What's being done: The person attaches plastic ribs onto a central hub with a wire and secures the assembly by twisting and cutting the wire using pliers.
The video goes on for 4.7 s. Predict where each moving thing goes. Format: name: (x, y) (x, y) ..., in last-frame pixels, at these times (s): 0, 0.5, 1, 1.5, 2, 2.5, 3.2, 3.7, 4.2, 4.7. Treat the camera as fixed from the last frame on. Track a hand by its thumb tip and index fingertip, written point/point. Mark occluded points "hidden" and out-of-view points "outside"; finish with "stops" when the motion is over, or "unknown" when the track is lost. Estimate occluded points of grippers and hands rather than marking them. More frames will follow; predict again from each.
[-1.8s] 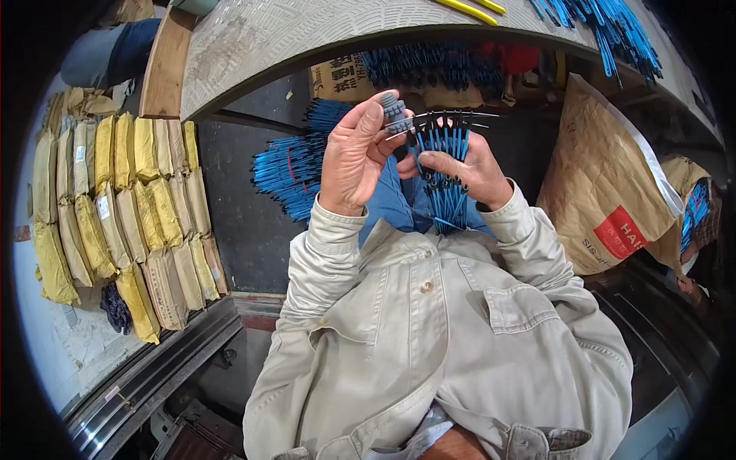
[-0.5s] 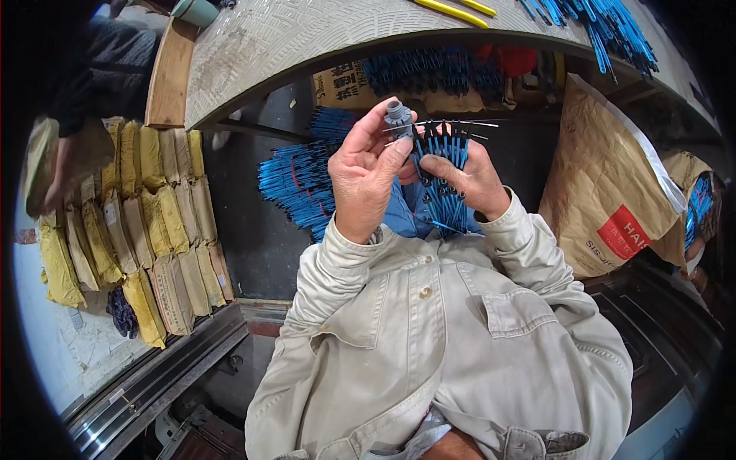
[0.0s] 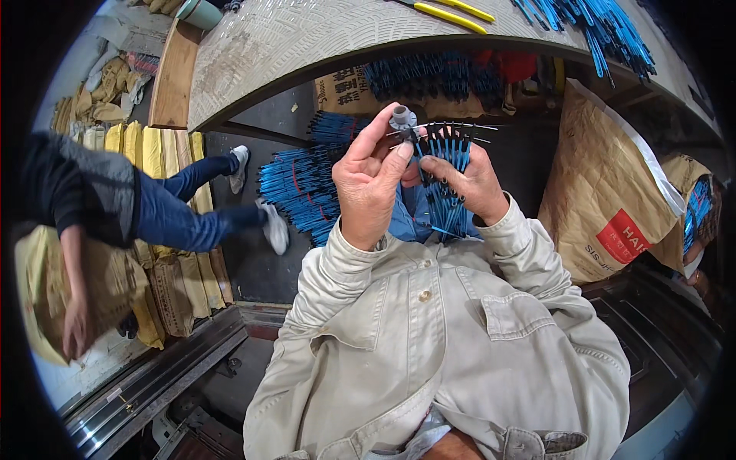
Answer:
grey plastic hub: (403, 121) (436, 107) (430, 111) (431, 119) (424, 133) (422, 146) (429, 160) (433, 163) (422, 175) (490, 182)
bunch of blue ribs: (445, 172) (465, 157) (457, 169) (459, 175) (461, 178) (467, 180) (463, 195) (468, 192) (469, 198) (519, 207)
thin metal wire: (449, 125) (469, 115) (461, 117) (464, 119) (468, 122) (471, 126) (448, 129) (462, 140) (440, 144) (517, 150)
left hand: (409, 147)/(393, 106) (445, 121)/(426, 95) (437, 124)/(427, 106) (430, 132)/(425, 115) (419, 142)/(422, 116) (413, 158)/(416, 125) (418, 169)/(430, 143) (424, 176)/(434, 145) (419, 183)/(427, 162) (463, 192)/(490, 162)
right hand: (425, 162)/(418, 145) (449, 145)/(443, 129) (445, 146)/(442, 136) (444, 152)/(447, 130) (442, 167)/(437, 143) (450, 162)/(448, 142) (444, 178)/(433, 162) (458, 180)/(449, 164) (447, 194)/(435, 182) (496, 211)/(489, 183)

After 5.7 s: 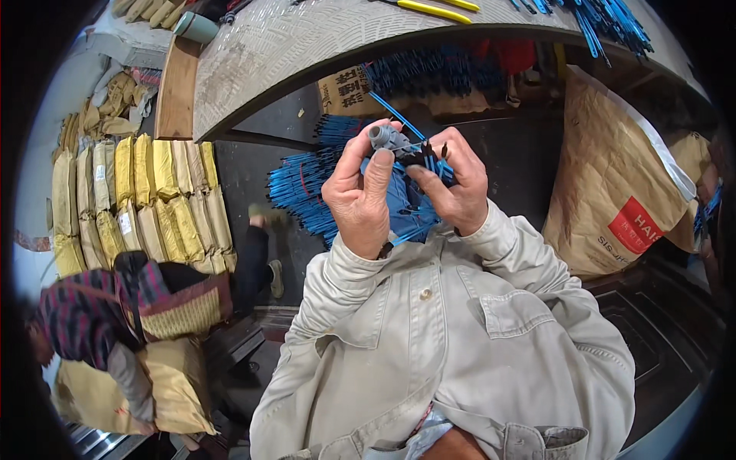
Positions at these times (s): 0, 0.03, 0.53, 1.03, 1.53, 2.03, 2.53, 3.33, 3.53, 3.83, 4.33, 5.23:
grey plastic hub: (388, 139) (386, 138) (367, 178) (355, 216) (359, 239) (330, 218) (330, 217) (320, 221) (321, 227) (325, 226) (321, 225) (317, 227)
bunch of blue ribs: (419, 184) (417, 183) (411, 218) (398, 262) (393, 273) (384, 248) (385, 243) (371, 237) (377, 242) stops
thin metal wire: (421, 144) (419, 143) (406, 165) (390, 219) (390, 238) (360, 210) (360, 207) (344, 205) (343, 213) (351, 211) (346, 210) (342, 211)
left hand: (389, 151)/(386, 124) (386, 149)/(383, 122) (368, 189)/(365, 162) (360, 230)/(352, 205) (368, 256)/(364, 229) (343, 225)/(331, 202) (344, 225)/(332, 204) (328, 228)/(321, 207) (330, 235)/(320, 210) (334, 234)/(322, 210) (331, 231)/(322, 206) (330, 233)/(317, 212)
right hand: (410, 167)/(423, 158) (409, 167)/(421, 158) (401, 197)/(397, 175) (379, 252)/(378, 225) (380, 270)/(382, 237) (375, 268)/(373, 191) (393, 251)/(398, 211) (392, 226)/(377, 211) (396, 224)/(375, 210) (381, 234)/(370, 214) (379, 227)/(367, 206) (407, 243)/(406, 234)

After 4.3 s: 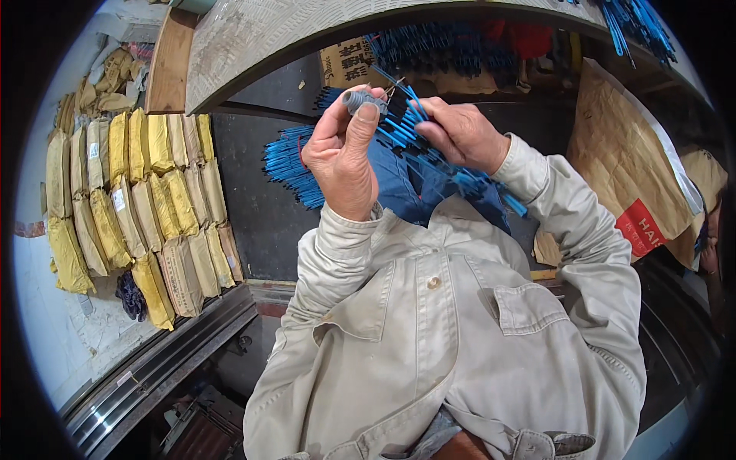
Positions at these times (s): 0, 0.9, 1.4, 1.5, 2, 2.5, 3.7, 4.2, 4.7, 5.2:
grey plastic hub: (360, 102) (355, 102) (361, 102) (362, 102) (363, 94) (354, 94) (355, 119) (361, 126) (357, 123) (353, 119)
bunch of blue ribs: (419, 143) (422, 147) (431, 152) (435, 153) (437, 154) (430, 156) (411, 152) (413, 156) (419, 156) (404, 147)
thin metal wire: (393, 90) (390, 87) (397, 87) (397, 88) (398, 81) (388, 80) (387, 108) (392, 115) (387, 110) (382, 105)
left hand: (372, 106)/(364, 86) (372, 107)/(358, 89) (378, 109)/(363, 90) (379, 107)/(365, 90) (381, 101)/(365, 85) (370, 102)/(357, 84) (369, 125)/(355, 103) (373, 133)/(361, 109) unknown
right hand: (417, 136)/(408, 110) (443, 166)/(445, 153) (455, 165)/(456, 157) (457, 167)/(458, 160) (466, 197)/(446, 207) (458, 191)/(453, 199) (429, 135)/(425, 123) (425, 133)/(423, 122) (431, 135)/(431, 123) (412, 154)/(408, 119)

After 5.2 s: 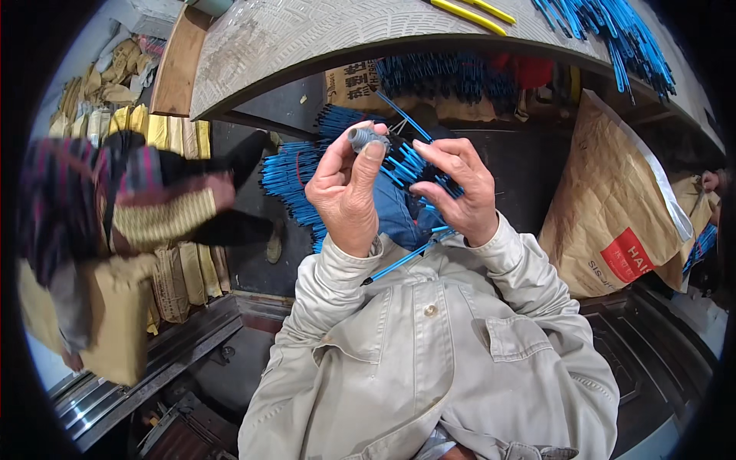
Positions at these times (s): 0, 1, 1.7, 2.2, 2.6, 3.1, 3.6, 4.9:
grey plastic hub: (367, 140) (362, 137) (363, 168) (388, 179) (412, 196) (398, 200) (411, 288) (326, 183)
bunch of blue ribs: (414, 172) (401, 164) (408, 190) (430, 204) (456, 218) (451, 223) (380, 244) (331, 207)
thin metal wire: (397, 129) (385, 126) (388, 158) (408, 166) (433, 183) hidden hidden (340, 170)
yellow-handled pliers: (466, 10) (466, 10) (466, 10) (466, 10) (466, 10) (466, 10) (466, 10) outside
left hand: (377, 146)/(367, 122) (367, 147)/(373, 121) (364, 179)/(374, 147) (394, 193)/(398, 159) (452, 197)/(428, 175) (434, 197)/(413, 177) (424, 286)/(418, 279) (350, 180)/(328, 168)
right hand: (420, 179)/(420, 145) (422, 176)/(410, 148) (415, 194)/(412, 171) (433, 197)/(430, 186) (453, 215)/(454, 205) (460, 208)/(461, 212) (347, 138)/(329, 145) outside

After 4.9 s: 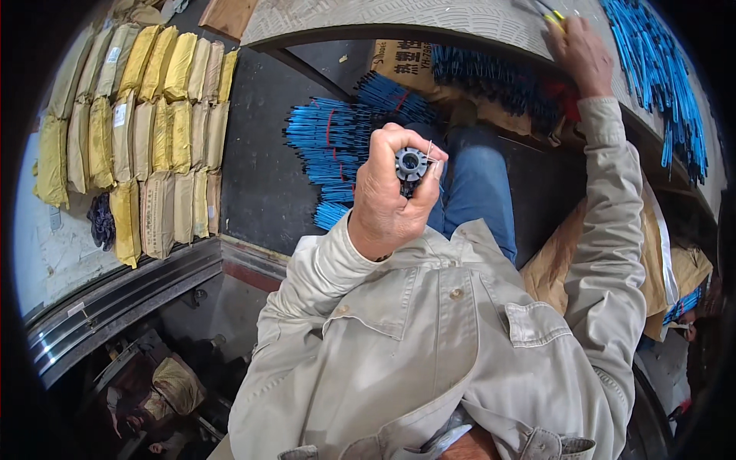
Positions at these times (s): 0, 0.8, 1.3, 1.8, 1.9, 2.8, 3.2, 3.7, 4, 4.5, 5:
grey plastic hub: (411, 163) (394, 194) (392, 195) (385, 198) (384, 217) (401, 286) (393, 281) (407, 277) (404, 272) (386, 257) (387, 250)
bunch of blue ribs: (409, 190) hidden hidden hidden hidden (372, 271) (369, 270) (389, 274) hidden hidden hidden
thin metal wire: (430, 155) (413, 188) (417, 192) (405, 201) (403, 219) hidden hidden (423, 283) (422, 280) (407, 262) (407, 251)
yellow-handled pliers: (554, 16) (487, 181) (491, 170) (482, 179) (475, 205) (470, 281) (468, 278) (470, 299) (468, 302) (465, 281) (466, 269)
left hand: (433, 168)/(422, 150) (412, 193)/(392, 174) (414, 193)/(394, 174) (412, 203)/(389, 183) (409, 221)/(388, 203) (404, 301)/(383, 270) (406, 311)/(390, 262) (425, 318)/(442, 262) (419, 323)/(443, 268) (409, 318)/(433, 251) (414, 303)/(431, 232)
right hand: (552, 25)/(566, 25) (512, 180)/(492, 152) (484, 147)/(468, 130) (462, 135)/(457, 171) (464, 162)/(454, 191) (471, 326)/(483, 286) (466, 323)/(480, 282) (496, 321)/(513, 321) (498, 316)/(487, 320) (503, 305)/(471, 278) (504, 295)/(481, 253)

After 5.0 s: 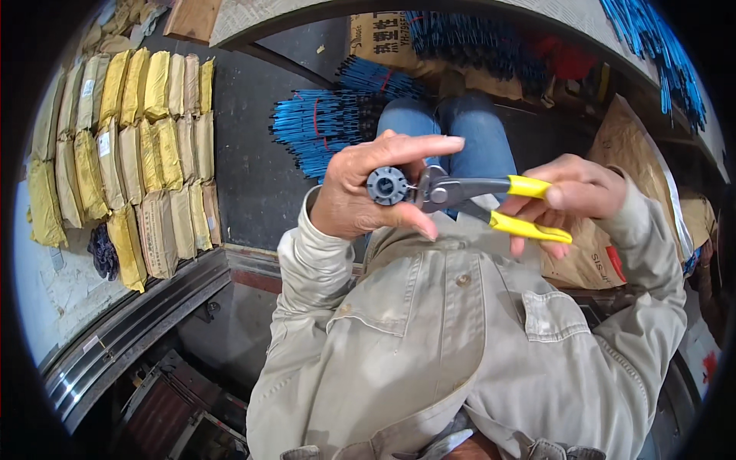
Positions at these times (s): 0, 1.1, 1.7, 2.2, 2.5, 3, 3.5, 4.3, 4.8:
grey plastic hub: (386, 185) (360, 172) (359, 162) (347, 165) (339, 179) (358, 177) (371, 178) (366, 181) (376, 194)
thin metal wire: (413, 187) (389, 162) (386, 152) (383, 156) (378, 171) (389, 172) (401, 172) (399, 172) (401, 201)
yellow-handled pliers: (489, 202) (467, 145) (470, 129) (466, 132) (456, 156) (475, 157) (489, 156) (483, 161) (489, 225)
left hand: (434, 248)/(438, 159) (430, 208)/(402, 128) (429, 196)/(399, 113) (402, 227)/(389, 115) (394, 235)/(385, 123) (416, 240)/(404, 125) (433, 227)/(418, 135) (425, 230)/(414, 134) (410, 267)/(429, 149)
right hand: (543, 224)/(501, 184) (506, 134)/(481, 114) (502, 110)/(469, 84) (496, 131)/(459, 95) (483, 153)/(448, 120) (498, 153)/(469, 119) (530, 141)/(493, 110) (511, 163)/(499, 130) (539, 255)/(535, 274)

